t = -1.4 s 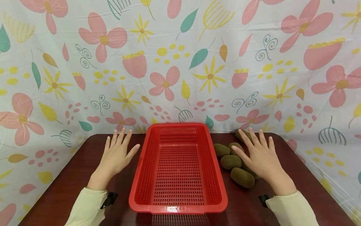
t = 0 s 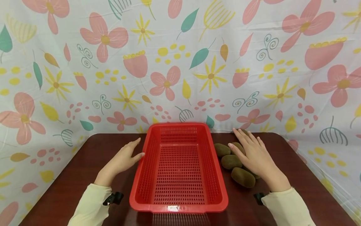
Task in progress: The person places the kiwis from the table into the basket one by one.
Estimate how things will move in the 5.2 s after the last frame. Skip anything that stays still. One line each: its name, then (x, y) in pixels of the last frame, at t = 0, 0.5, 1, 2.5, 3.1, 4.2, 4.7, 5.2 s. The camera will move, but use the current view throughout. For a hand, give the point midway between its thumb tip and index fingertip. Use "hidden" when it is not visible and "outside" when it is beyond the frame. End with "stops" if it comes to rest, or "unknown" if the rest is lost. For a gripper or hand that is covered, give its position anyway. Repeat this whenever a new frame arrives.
brown kiwi: (243, 178) (243, 178) (243, 178) (243, 178) (241, 180) (238, 158) (225, 144) (206, 134)
right hand: (237, 138) (239, 139) (242, 146) (246, 174) (243, 177) (241, 155) (230, 141) (210, 132)

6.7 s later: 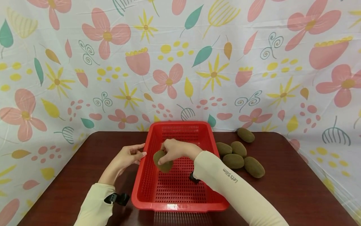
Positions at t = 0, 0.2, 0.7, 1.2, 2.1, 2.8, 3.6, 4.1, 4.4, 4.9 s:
brown kiwi: (163, 161) (162, 168) (162, 176) (163, 178) (166, 177) stops
right hand: (166, 160) (167, 169) (165, 176) (165, 178) (170, 173) (177, 159) (208, 140) (241, 144) (252, 150) (255, 158)

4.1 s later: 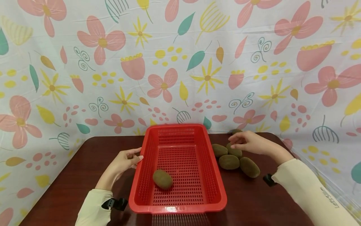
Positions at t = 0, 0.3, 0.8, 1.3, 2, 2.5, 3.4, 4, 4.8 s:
brown kiwi: (249, 167) (249, 167) (249, 167) (251, 167) (253, 163) (245, 154) (221, 138) (199, 133) (174, 139)
right hand: (236, 144) (246, 150) (250, 158) (253, 162) (256, 160) (250, 150) (225, 134) (204, 130) (178, 138)

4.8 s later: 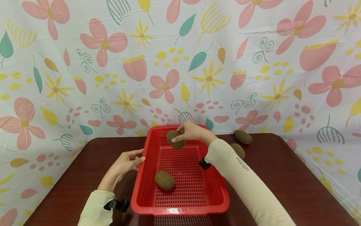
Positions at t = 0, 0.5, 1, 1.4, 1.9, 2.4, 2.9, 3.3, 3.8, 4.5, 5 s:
brown kiwi: (176, 140) (170, 148) (170, 158) (169, 162) (169, 162) (171, 161) (173, 157) stops
right hand: (180, 139) (173, 150) (175, 156) (174, 158) (175, 158) (176, 157) (177, 150) (185, 139) (204, 130) (234, 136) (240, 144)

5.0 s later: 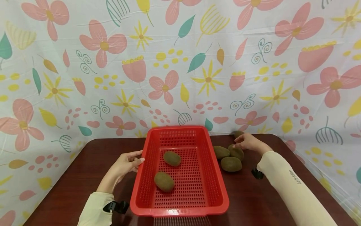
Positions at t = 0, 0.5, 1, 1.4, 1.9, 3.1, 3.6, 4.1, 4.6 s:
brown kiwi: (236, 152) (236, 152) (235, 152) (235, 152) (235, 148) (223, 129) (206, 121) (189, 124) (182, 132)
right hand: (240, 145) (240, 148) (243, 152) (243, 152) (241, 148) (228, 125) (211, 120) (194, 122) (187, 130)

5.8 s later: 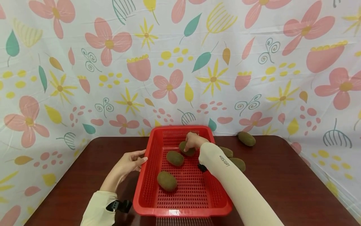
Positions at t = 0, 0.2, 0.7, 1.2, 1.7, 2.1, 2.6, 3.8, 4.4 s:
brown kiwi: (237, 164) (237, 164) (237, 164) (237, 164) (237, 164) (234, 165) (235, 162) (226, 134) (208, 129)
right hand: (191, 147) (191, 146) (199, 130) (229, 140) (236, 160) (237, 163) (238, 160) (228, 130) (212, 126)

